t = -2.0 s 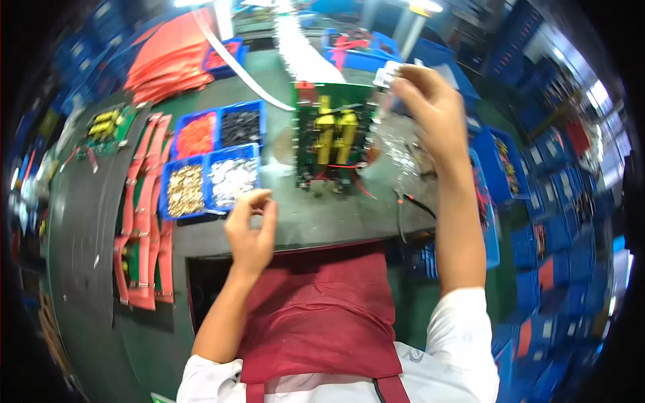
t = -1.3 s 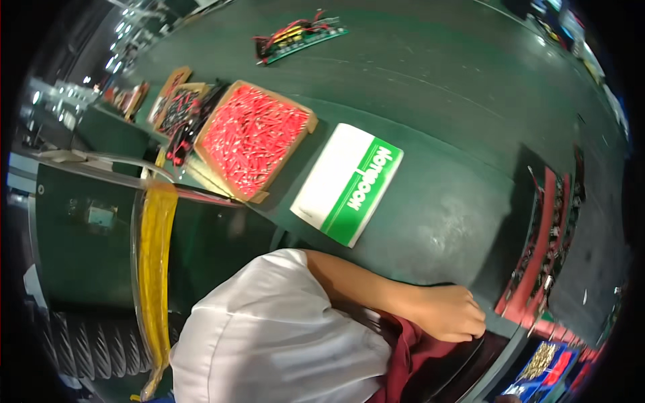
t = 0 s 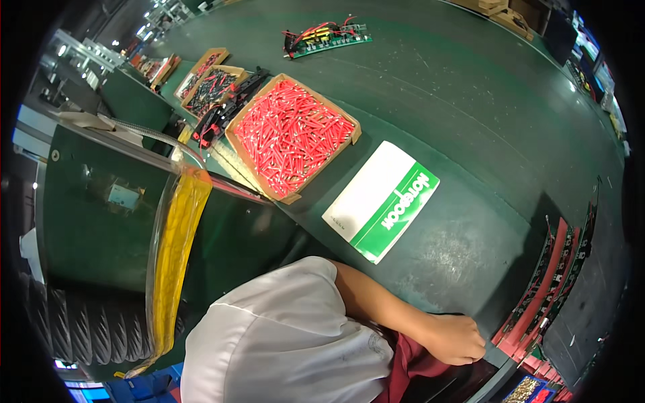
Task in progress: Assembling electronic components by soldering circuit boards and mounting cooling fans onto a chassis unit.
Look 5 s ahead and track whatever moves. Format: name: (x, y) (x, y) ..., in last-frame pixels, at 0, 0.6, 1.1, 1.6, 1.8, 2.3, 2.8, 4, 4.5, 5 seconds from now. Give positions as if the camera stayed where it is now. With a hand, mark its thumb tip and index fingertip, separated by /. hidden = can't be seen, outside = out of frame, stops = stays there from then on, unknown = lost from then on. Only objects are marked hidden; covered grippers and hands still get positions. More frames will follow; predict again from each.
left hand: (467, 363)/(464, 353) (462, 371)/(464, 359) outside outside outside outside outside unknown

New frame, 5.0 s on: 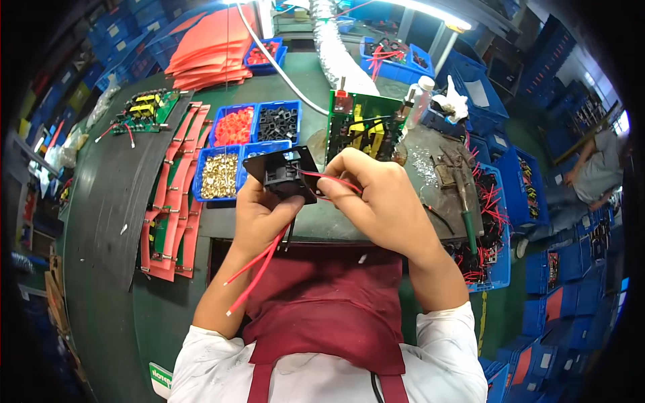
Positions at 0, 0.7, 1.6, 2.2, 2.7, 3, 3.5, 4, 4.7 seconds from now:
black twin-fan panel with red wires: (282, 173) (289, 197) (389, 85) (394, 105) (400, 108) (395, 102) (384, 114) (381, 137) (362, 100)
left hand: (298, 202)/(289, 166) (311, 192)/(304, 167) (382, 74)/(394, 59) (384, 106)/(392, 87) (375, 108)/(379, 91) (360, 106)/(362, 81) (308, 96)/(291, 66) (326, 112)/(302, 78) (240, 96)/(237, 91)
right hand: (325, 185)/(336, 178) (328, 189)/(322, 203) (383, 173)/(368, 173) (380, 191)/(370, 191) (373, 200)/(364, 193) (365, 203)/(372, 183) (349, 115)/(376, 87) (354, 127)/(388, 102) (250, 185)/(249, 177)

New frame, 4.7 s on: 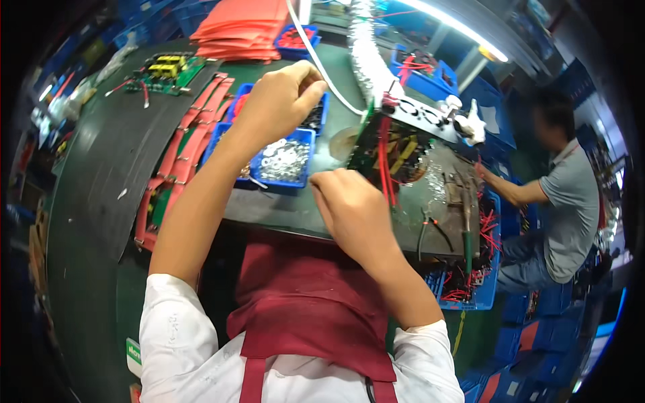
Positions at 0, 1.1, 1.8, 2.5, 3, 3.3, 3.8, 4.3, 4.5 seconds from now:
left hand: (323, 89)/(316, 83) (213, 157)/(212, 146) (236, 150)/(231, 148) (268, 154)/(261, 151) (272, 142)/(268, 143) (344, 74)/(348, 81) (364, 48)/(373, 60) (210, 100)/(217, 104) (265, 115)/(264, 118)
right hand: (321, 186)/(323, 179) (243, 155)/(250, 151) (386, 85)/(390, 82) (471, 96)/(476, 96) (498, 107)/(502, 118) (450, 88)/(451, 71) (398, 64)/(402, 54) (400, 75)/(403, 71) (399, 77)/(405, 69)

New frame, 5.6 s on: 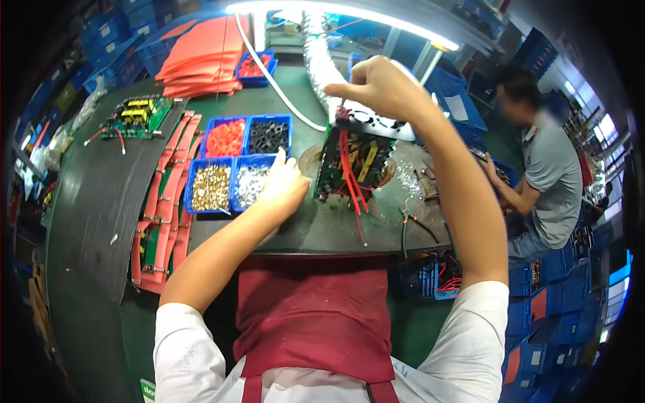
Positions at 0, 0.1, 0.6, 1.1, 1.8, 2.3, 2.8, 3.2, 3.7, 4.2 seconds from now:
left hand: (295, 187)/(292, 189) (298, 189)/(295, 191) (313, 192)/(310, 194) (425, 81)/(406, 57) (370, 91)/(358, 81) (376, 94)/(363, 80) (379, 98)/(360, 81) (385, 99)/(372, 88) (374, 105)/(362, 83) (345, 101)/(333, 75)
right hand: (333, 90)/(359, 92) (340, 72)/(354, 79) (401, 73)/(402, 74) (420, 91)/(419, 70) (450, 120)/(444, 114) (440, 121)/(435, 114) (447, 122)/(439, 118) (453, 139)/(451, 127) (430, 137)/(434, 125) (415, 136)/(431, 127)

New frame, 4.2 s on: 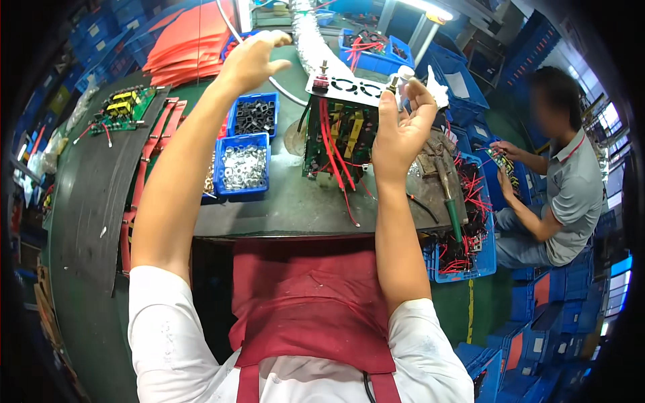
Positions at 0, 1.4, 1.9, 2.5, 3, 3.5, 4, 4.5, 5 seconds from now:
green circuit board with yellow transformers: (341, 136) (339, 139) (275, 168) (302, 206) (304, 205) (307, 205) (314, 206) (320, 204) (314, 185)
black twin-fan panel with red wires: (353, 89) (361, 101) (246, 175) (280, 243) (282, 252) (284, 253) (289, 259) (295, 255) (299, 227)
left hand: (307, 65)/(296, 40) (361, 113)/(350, 88) (267, 196)/(255, 155) (293, 251)/(278, 225) (300, 260)/(279, 230) (301, 263)/(282, 229) (307, 268)/(288, 230) (310, 263)/(294, 227) (294, 212)/(306, 204)
right hand: (388, 95)/(410, 86) (376, 107)/(399, 99) (353, 209)/(356, 206) (332, 210)/(335, 202) (333, 212)/(340, 208) (324, 220)/(321, 209) (323, 224)/(321, 216) (325, 221)/(323, 213) (371, 216)/(371, 216)

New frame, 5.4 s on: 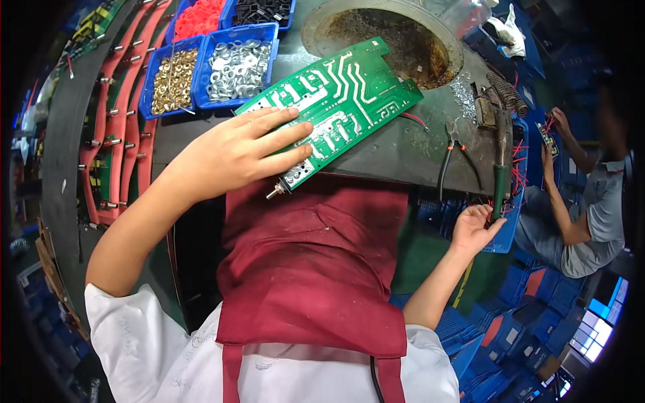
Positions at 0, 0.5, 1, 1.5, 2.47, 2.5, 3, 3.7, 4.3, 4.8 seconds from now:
green circuit board with yellow transformers: (333, 109) (314, 114) stops
green-handled soldering iron: (501, 168) (515, 181) (495, 173) (442, 181) (443, 136) (443, 136) (443, 146) (437, 172) (436, 171) (432, 177)
silver solder stick: (188, 111) (189, 110) (179, 106) (224, 65) (239, 68) (239, 69) (246, 64) (251, 58) stops
left hand: (274, 161)/(302, 148) (177, 119)/(189, 98) (166, 111)/(161, 101) (280, 136)/(293, 122) (282, 138)/(296, 126) (282, 137)/(296, 125) (284, 134)/(300, 126) (291, 132)/(293, 129) (292, 137)/(289, 135) (297, 137)/(293, 135)
right hand: (506, 218)/(491, 209) (511, 222)/(503, 212) (517, 224)/(500, 187) (482, 195)/(460, 182) (472, 130)/(446, 130) (472, 130)/(446, 129) (473, 144)/(444, 143) (464, 181)/(436, 176) (459, 181)/(434, 174) (454, 190)/(433, 182)

